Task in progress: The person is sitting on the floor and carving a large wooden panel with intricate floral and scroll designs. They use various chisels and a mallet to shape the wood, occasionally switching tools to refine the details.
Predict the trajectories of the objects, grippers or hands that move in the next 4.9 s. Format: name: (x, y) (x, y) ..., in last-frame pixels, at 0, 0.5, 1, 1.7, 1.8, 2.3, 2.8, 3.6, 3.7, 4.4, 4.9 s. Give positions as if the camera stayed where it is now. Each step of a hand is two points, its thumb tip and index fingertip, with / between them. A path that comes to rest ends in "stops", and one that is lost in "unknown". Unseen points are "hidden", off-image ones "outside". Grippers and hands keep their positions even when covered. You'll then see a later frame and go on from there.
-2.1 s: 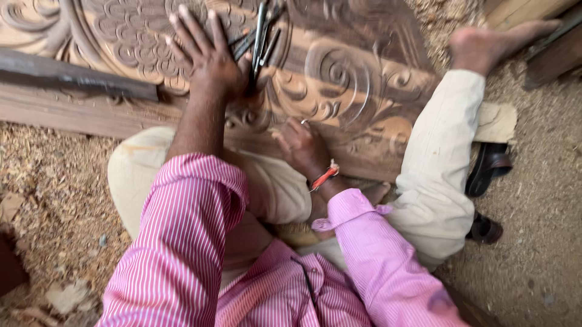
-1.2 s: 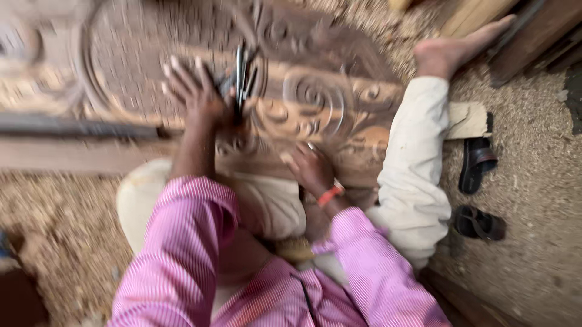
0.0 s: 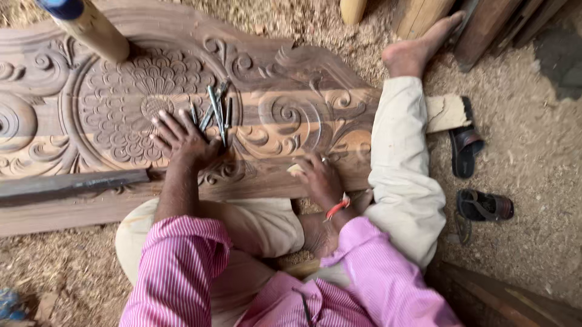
small folded piece of sandpaper: (296, 170) (299, 172) (302, 171) (263, 166) (273, 166) (270, 170) (261, 159) (278, 176) (269, 175) (325, 143) (307, 162)
right hand: (292, 175)/(293, 161) (295, 176)/(292, 162) (301, 176)/(296, 162) (267, 169)/(265, 155) (273, 170)/(270, 156) (269, 173)/(271, 158) (260, 161)/(263, 147) (280, 172)/(281, 154) (270, 179)/(266, 166) (318, 155)/(325, 147) (306, 159)/(315, 150)

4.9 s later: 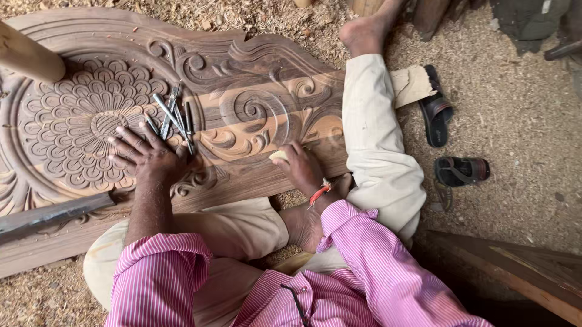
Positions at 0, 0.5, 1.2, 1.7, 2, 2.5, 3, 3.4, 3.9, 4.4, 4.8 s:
small folded piece of sandpaper: (278, 156) (290, 132) (282, 160) (282, 166) (282, 170) (277, 171) (314, 156) (302, 164) (301, 158) (305, 160) (308, 159)
right hand: (277, 154)/(285, 143) (286, 159)/(290, 148) (280, 162)/(279, 146) (277, 175)/(275, 167) (284, 171)/(285, 168) (283, 172)/(279, 168) (314, 159)/(311, 148) (301, 163)/(300, 159) (302, 165)/(300, 162) (301, 154)/(300, 151) (302, 163)/(305, 159)

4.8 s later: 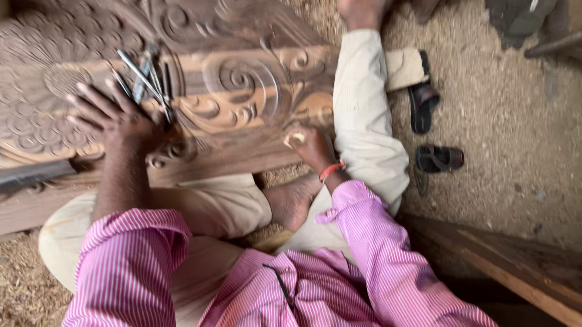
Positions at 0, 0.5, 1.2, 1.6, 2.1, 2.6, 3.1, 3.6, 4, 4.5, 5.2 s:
small folded piece of sandpaper: (295, 138) (306, 138) (306, 144) (314, 130) (306, 132) (304, 128) (316, 126) (319, 126) (318, 122) (312, 113) (307, 112)
right hand: (289, 141)/(292, 138) (299, 143)/(299, 135) (299, 142)/(300, 137) (308, 133)/(308, 123) (303, 137)/(304, 130) (299, 128)/(299, 122) (314, 130)/(319, 127) (313, 125)/(318, 121) (313, 126)/(315, 123) (312, 111)/(312, 108) (307, 116)/(307, 106)

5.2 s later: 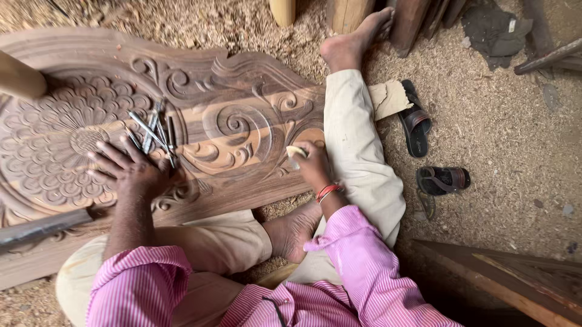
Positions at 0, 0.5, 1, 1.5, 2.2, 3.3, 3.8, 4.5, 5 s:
small folded piece of sandpaper: (296, 152) (310, 138) (299, 131) (289, 124) (290, 125) (295, 123) (292, 104) (293, 101) (284, 108)
left hand: (178, 159)/(122, 137) (178, 162)/(125, 135) (170, 156)/(126, 141) stops
right hand: (296, 155)/(296, 146) (310, 143)/(308, 129) (296, 130)/(287, 128) (297, 120)/(287, 117) (296, 128)/(289, 120) (294, 126)/(294, 116) (289, 104)/(291, 100) (286, 103)/(289, 102) (283, 112)/(288, 106)

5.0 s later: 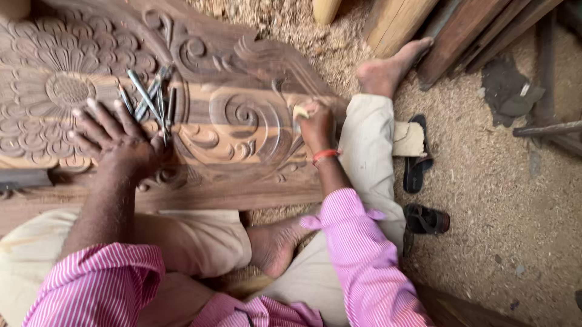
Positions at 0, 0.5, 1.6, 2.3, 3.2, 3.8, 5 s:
small folded piece of sandpaper: (301, 112) (302, 126) (294, 118) (279, 147) hidden hidden hidden
right hand: (300, 115)/(306, 111) (302, 129)/(307, 124) (290, 120)/(294, 108) (274, 161)/(288, 145) (264, 149)/(291, 127) (257, 158)/(289, 132) (262, 157)/(294, 128)

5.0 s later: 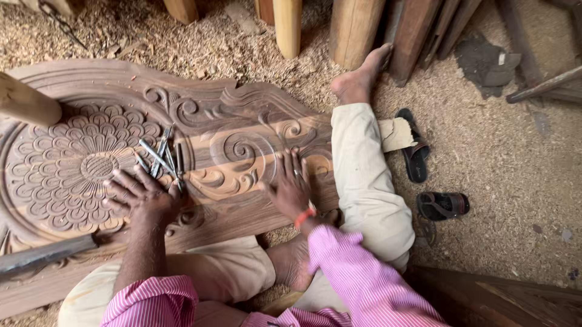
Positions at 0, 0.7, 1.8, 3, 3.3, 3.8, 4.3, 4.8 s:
small folded piece of sandpaper: hidden hidden (263, 222) (296, 204) (299, 202) (309, 201) (294, 212) (265, 225)
left hand: (177, 179)/(133, 165) (178, 180)/(134, 167) (267, 236)/(265, 221) (222, 213)/(219, 201) (201, 208)/(203, 197) (217, 244)/(187, 197) (244, 247)/(233, 195) (222, 228)/(235, 200)
right hand: (260, 184)/(282, 152) (265, 167)/(276, 144) (278, 232)/(271, 223) (303, 206)/(300, 199) (309, 201)/(305, 196) (308, 202)/(301, 195) (301, 214)/(298, 209) (278, 224)/(275, 222)

